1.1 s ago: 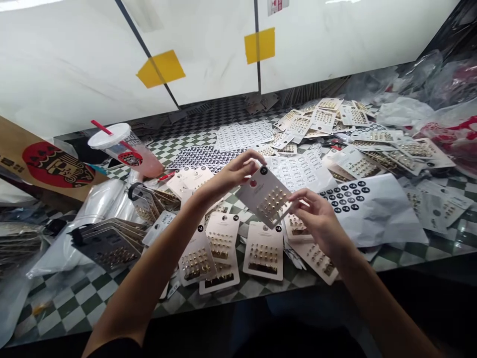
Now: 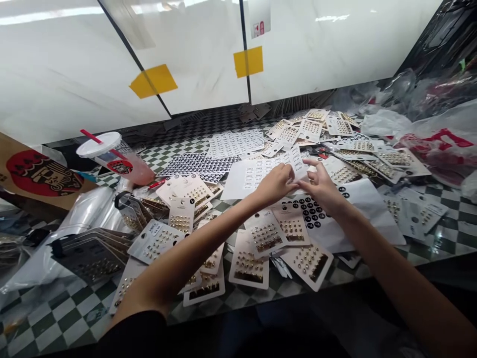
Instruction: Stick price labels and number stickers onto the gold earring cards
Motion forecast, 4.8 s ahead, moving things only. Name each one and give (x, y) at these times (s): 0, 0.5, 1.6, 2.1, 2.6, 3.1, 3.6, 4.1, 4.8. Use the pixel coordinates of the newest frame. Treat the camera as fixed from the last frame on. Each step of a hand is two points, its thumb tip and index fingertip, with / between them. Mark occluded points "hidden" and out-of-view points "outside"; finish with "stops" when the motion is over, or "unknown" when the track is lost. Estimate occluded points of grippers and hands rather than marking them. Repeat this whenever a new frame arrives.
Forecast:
gold earring card: (265, 233) (265, 233) hidden (263, 238) (266, 231) (278, 243) (279, 245) (280, 238) (257, 289)
white price label sheet: (267, 175) (266, 178) (266, 190) stops
small white price label: hidden hidden (273, 218) (247, 252) (257, 233) (276, 230) (279, 231) hidden hidden
left hand: (301, 185)/(294, 180) (299, 184)/(293, 182) (276, 234)/(279, 231) (242, 254)/(242, 261) (251, 229)/(254, 236) (269, 230)/(271, 237) (271, 229)/(273, 235) (268, 230)/(254, 236) (225, 241)/(227, 250)
right hand: (295, 181)/(302, 163) (296, 184)/(294, 187) (278, 229)/(272, 223) (277, 231)/(274, 221) (263, 221)/(269, 220) (277, 238)/(263, 224) (278, 249)/(264, 225) (276, 223)/(273, 225) (224, 232)/(222, 243)

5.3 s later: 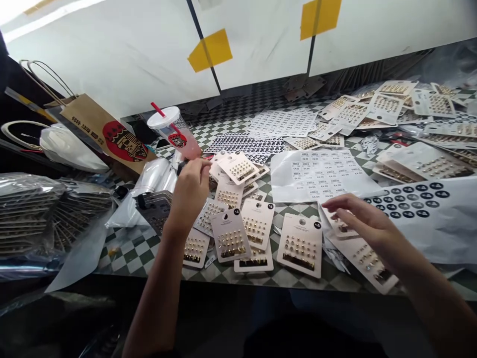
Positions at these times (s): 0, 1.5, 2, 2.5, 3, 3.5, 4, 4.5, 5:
gold earring card: (230, 236) (241, 245) (316, 232) (326, 239) stops
white price label sheet: (320, 174) (320, 174) (320, 174) (317, 173) (315, 168) (327, 174) (342, 179) (346, 171) (332, 178)
small white price label: hidden hidden hidden hidden hidden hidden hidden (317, 160) (334, 224)
left hand: (209, 168)/(214, 166) (233, 227)/(235, 242) (303, 217)/(306, 201) (329, 198)/(332, 185) (322, 183)/(330, 172) (336, 186)/(349, 172) (356, 185)/(351, 186) (324, 163)/(321, 171) (332, 227)/(326, 217)
right hand: (334, 209)/(324, 209) (346, 226)/(335, 226) (332, 223)/(324, 224) (355, 189)/(366, 168) (345, 173)/(366, 160) (355, 180)/(351, 186) (351, 190)/(344, 191) (357, 190)/(349, 201) (340, 231)/(328, 226)

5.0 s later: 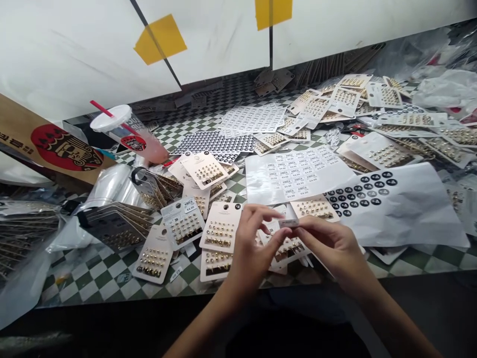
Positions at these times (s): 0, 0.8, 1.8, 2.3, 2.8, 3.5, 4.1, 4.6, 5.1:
gold earring card: (284, 242) (277, 237) (285, 240) (288, 311) (218, 177) (223, 178) stops
gold earring card: (222, 227) (222, 227) (222, 227) (222, 227) (222, 227) (195, 218) (278, 238) stops
left hand: (287, 227)/(282, 217) (270, 223)/(255, 213) (275, 226)/(266, 217) (251, 255)/(269, 269) (200, 170)/(196, 159) (186, 220)/(186, 219) (287, 197)/(291, 186) (300, 187)/(303, 187) (300, 188)/(301, 188)
right hand: (294, 231)/(284, 226) (283, 222)/(284, 218) (284, 218)/(286, 229) (250, 246)/(239, 244) (240, 237)/(232, 217) (274, 205)/(262, 195) (323, 196)/(313, 183) (315, 187)/(299, 190) (313, 187)/(301, 188)

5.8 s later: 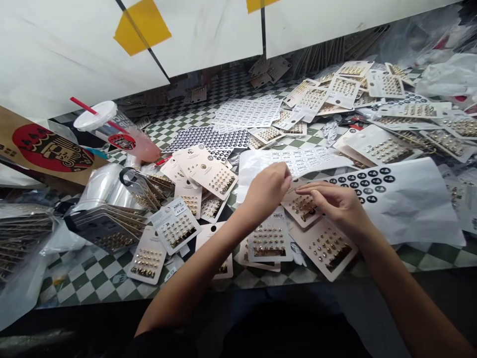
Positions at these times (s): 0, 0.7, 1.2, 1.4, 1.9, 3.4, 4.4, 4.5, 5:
gold earring card: (269, 238) (269, 238) (269, 238) (268, 236) (264, 244) (219, 185) stops
gold earring card: (247, 257) hidden hidden hidden hidden (261, 240) (264, 253) (260, 255) (268, 239)
small white price label: hidden hidden (274, 218) (261, 223) (268, 224) hidden hidden hidden hidden
left hand: (289, 177)/(289, 183) (266, 174)/(273, 181) (268, 222)/(267, 224) (258, 223)/(256, 226) (264, 220)/(251, 211) (210, 170)/(212, 166) (263, 224)/(254, 229) (261, 211)/(252, 227) (273, 178)/(276, 177)
right hand: (310, 193)/(296, 195) (317, 188)/(305, 186) (286, 222)/(278, 217) (282, 229)/(283, 205) (270, 229)/(259, 219) (270, 240)/(269, 212) (286, 220)/(279, 195) (306, 199)/(301, 180) (292, 190)/(281, 178)

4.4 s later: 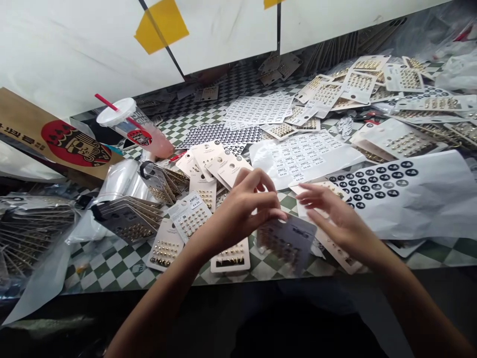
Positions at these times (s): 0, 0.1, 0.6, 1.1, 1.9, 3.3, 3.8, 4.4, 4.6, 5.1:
gold earring card: (286, 242) (281, 244) (285, 231) stops
white price label sheet: (302, 159) (302, 159) (304, 153) (305, 152) (316, 144) (306, 166) stops
small white price label: hidden hidden hidden hidden (290, 169) (275, 197) (278, 212) (280, 217) stops
left hand: (287, 212)/(277, 218) (283, 201)/(273, 217) (289, 172)/(292, 171) (295, 172)/(299, 175) (281, 166)/(286, 173) (275, 212)/(270, 200) (274, 218)/(272, 210) (273, 213)/(259, 197) (275, 212)/(261, 201) (276, 212)/(263, 201)
right hand: (307, 211)/(298, 187) (327, 190)/(320, 173) (310, 183)/(298, 171) (310, 176)/(295, 177) (319, 172)/(308, 173) (297, 211)/(293, 207) (285, 220)/(287, 225) (285, 214)/(277, 197) (282, 215)/(273, 210) (283, 213)/(275, 210)

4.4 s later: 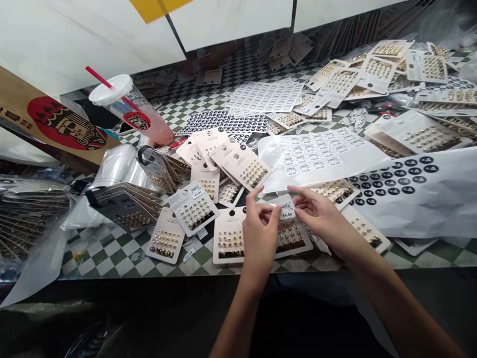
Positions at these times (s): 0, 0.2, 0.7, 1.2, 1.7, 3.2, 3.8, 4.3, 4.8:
gold earring card: (289, 228) (290, 227) (291, 227) (297, 226) (269, 225) (213, 181) stops
white price label sheet: (317, 157) (317, 157) (317, 157) (317, 157) (317, 157) (324, 155) (346, 147) (341, 146) (330, 153)
small white price label: hidden hidden hidden hidden hidden hidden hidden (310, 133) (321, 210)
left hand: (280, 205)/(265, 188) (282, 205)/(267, 193) (283, 204)/(270, 193) (285, 212)/(280, 227) (233, 203)/(239, 208) (308, 188)/(310, 173) (349, 165)/(347, 162) (314, 133)/(311, 139) (315, 216)/(307, 203)
right hand: (293, 207)/(283, 189) (291, 208)/(280, 203) (292, 206)/(282, 202) (295, 204)/(306, 215) (264, 223)/(253, 209) (360, 177)/(352, 158) (372, 163)/(351, 162) (383, 161)/(356, 159) (329, 210)/(312, 212)

